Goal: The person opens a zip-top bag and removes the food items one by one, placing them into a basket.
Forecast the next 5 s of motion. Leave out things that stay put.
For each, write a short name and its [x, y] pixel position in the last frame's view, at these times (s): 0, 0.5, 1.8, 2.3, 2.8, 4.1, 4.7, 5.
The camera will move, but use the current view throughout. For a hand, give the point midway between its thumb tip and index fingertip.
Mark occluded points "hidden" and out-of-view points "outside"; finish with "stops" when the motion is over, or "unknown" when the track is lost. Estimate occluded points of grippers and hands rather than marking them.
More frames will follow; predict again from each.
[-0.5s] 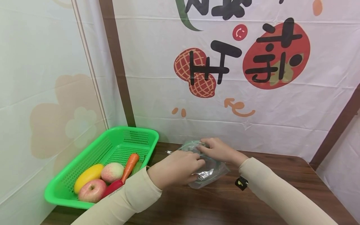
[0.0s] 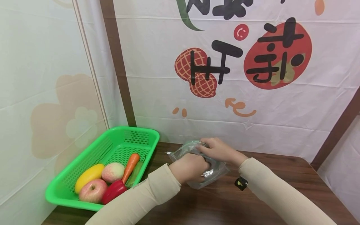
clear zip-top bag: [207, 167] [204, 165] [199, 160] [199, 160] [202, 162] [205, 162] stops
yellow-brown potato: hidden hidden hidden hidden hidden [199, 168] [196, 170] [190, 166]

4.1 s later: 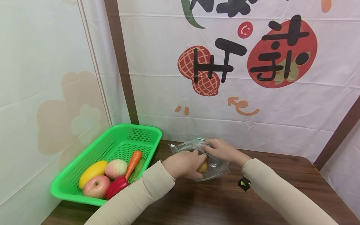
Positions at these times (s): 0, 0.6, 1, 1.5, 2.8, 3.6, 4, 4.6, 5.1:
clear zip-top bag: [207, 161] [211, 161] [210, 161] [205, 161] [215, 163] [225, 163] [232, 164] [240, 166] [249, 167]
yellow-brown potato: [201, 166] [198, 168] [193, 164] [170, 152] [136, 141] [130, 149] [128, 151] [127, 153] [125, 156]
left hand: [195, 169] [194, 171] [188, 167] [167, 155] [132, 142] [124, 149] [122, 152] [129, 149] [146, 146]
right hand: [197, 149] [197, 150] [197, 150] [199, 150] [212, 155] [223, 155] [231, 158] [237, 159] [244, 157]

